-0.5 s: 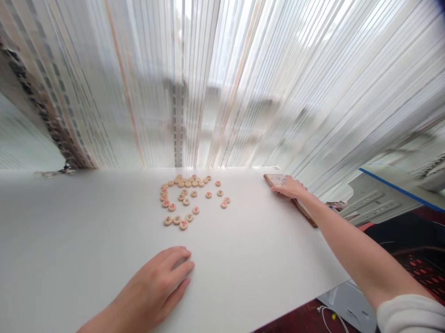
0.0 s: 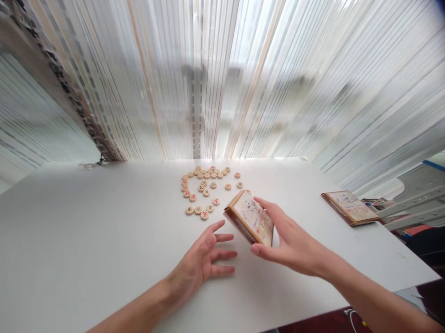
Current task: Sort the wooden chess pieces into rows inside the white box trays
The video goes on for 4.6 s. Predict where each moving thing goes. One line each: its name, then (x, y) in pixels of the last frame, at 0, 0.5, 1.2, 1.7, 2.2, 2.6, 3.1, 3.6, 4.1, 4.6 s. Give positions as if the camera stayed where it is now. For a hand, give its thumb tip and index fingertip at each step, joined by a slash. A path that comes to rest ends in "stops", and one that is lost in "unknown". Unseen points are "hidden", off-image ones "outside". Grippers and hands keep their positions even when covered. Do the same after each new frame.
printed brown box lid: (250, 218) (223, 229) (276, 227) (298, 223) (296, 221) (296, 219) (297, 216) (291, 210) stops
white box tray: (241, 225) (206, 249) (214, 252) (218, 264) (215, 258) stops
left hand: (212, 232)/(229, 224) (196, 225)/(223, 226) (200, 232)/(206, 229) (210, 237)/(205, 229) (197, 235)/(199, 231) (193, 236)/(198, 228) (194, 237)/(198, 226) (193, 237)/(198, 227) (193, 237)/(198, 234) (195, 236)/(199, 237)
right hand: (254, 242)/(256, 196) (227, 261)/(226, 207) (295, 224)/(282, 221) (310, 221)/(309, 220) (310, 220)/(311, 216) (314, 220)/(315, 221) (317, 219)/(320, 225) (274, 226)/(273, 228) (229, 224)/(228, 230) (232, 224)/(230, 230)

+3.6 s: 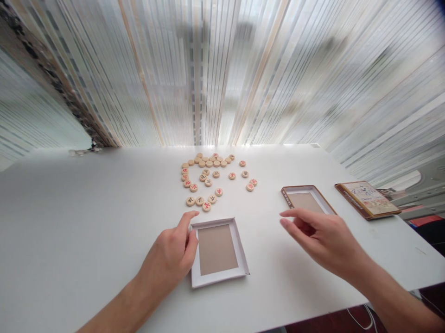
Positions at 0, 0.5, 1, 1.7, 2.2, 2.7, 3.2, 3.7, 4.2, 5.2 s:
left hand: (193, 230)/(199, 219) (193, 230)/(199, 227) (196, 229)/(200, 229) (195, 225)/(199, 228) (197, 230)/(202, 234) (196, 228)/(202, 234) (191, 165)/(196, 166) (205, 168)/(206, 170) (207, 173)/(207, 164) (205, 169)/(209, 169)
right hand: (283, 220)/(282, 221) (233, 216)/(231, 222) (236, 216)/(234, 223) (239, 213)/(236, 219) unknown

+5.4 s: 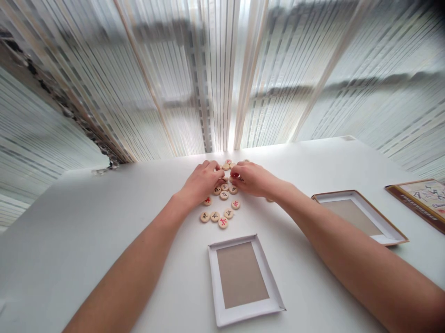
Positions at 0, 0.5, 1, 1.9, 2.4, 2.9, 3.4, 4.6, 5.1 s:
left hand: (222, 179)/(222, 182) (219, 174)/(219, 177) (207, 173)/(210, 171) (212, 170)/(215, 175) (205, 177)/(204, 178) (210, 176)/(207, 175) (200, 172)/(204, 178) (197, 175)/(199, 181) (197, 173)/(202, 176)
right hand: (232, 179)/(233, 180) (234, 172)/(235, 173) (239, 174)/(233, 176) (234, 177)/(234, 169) (247, 169)/(240, 169) (241, 173)/(241, 173) (246, 176)/(240, 175) (247, 168)/(245, 173) (248, 171)/(244, 173)

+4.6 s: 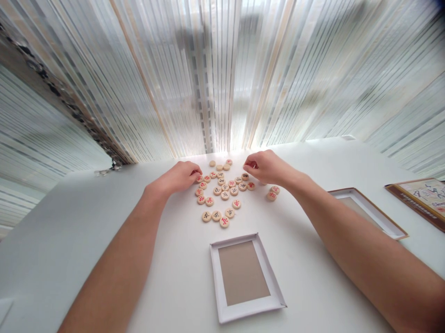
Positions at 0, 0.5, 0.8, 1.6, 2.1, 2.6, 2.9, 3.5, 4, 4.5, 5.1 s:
round wooden chess piece: (227, 166) (227, 166) (227, 166) (231, 175) (233, 176) stops
left hand: (198, 175)/(200, 181) (198, 173)/(203, 176) (212, 168)/(217, 163) (218, 175)/(219, 181) (219, 170)/(217, 178) (212, 169)/(217, 169) (215, 171)/(217, 170) (222, 177)/(220, 168) (219, 173)/(218, 168) (211, 169)/(217, 171) (211, 170)/(216, 170)
right hand: (247, 168)/(246, 172) (248, 171)/(245, 173) (239, 172)/(229, 168) (232, 178)/(231, 178) (230, 177)/(233, 175) (234, 171)/(237, 178) (235, 170)/(236, 176) (247, 183)/(240, 180) (244, 185)/(238, 187) (242, 190)/(242, 193) (241, 190)/(238, 190)

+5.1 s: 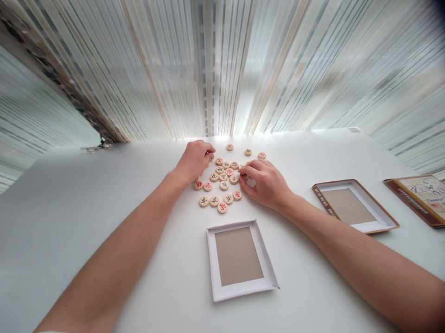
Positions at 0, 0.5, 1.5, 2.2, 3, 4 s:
left hand: (211, 154)/(216, 155) (205, 145)/(210, 146) (183, 175)/(195, 163) (198, 172)/(204, 167) (187, 171)/(197, 167) (198, 174)/(201, 170)
right hand: (241, 177)/(238, 177) (271, 153)/(262, 151) (262, 180)/(261, 167) (264, 197)/(258, 183) (263, 198)/(258, 188) (264, 198)/(259, 189)

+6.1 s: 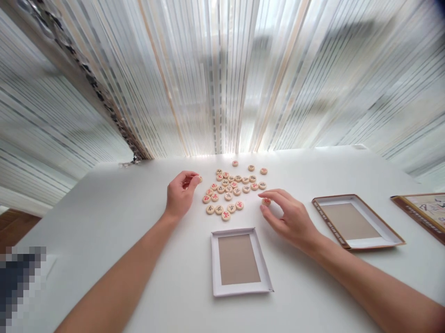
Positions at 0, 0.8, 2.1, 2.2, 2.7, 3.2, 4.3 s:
wooden chess piece with red general character: (194, 179) (231, 223) (237, 234) (237, 233) (237, 229) (240, 234) (239, 234)
left hand: (200, 176)/(199, 177) (235, 226)/(239, 216) (240, 235)/(245, 227) (240, 234)/(244, 225) (242, 240)/(244, 223) (244, 243)/(248, 226) (238, 238)/(245, 228)
right hand: (265, 206)/(259, 198) (229, 219)/(232, 228) (233, 229)/(238, 240) (235, 227)/(234, 233) (232, 235)/(233, 225) (230, 240)/(241, 240) (230, 242)/(238, 242)

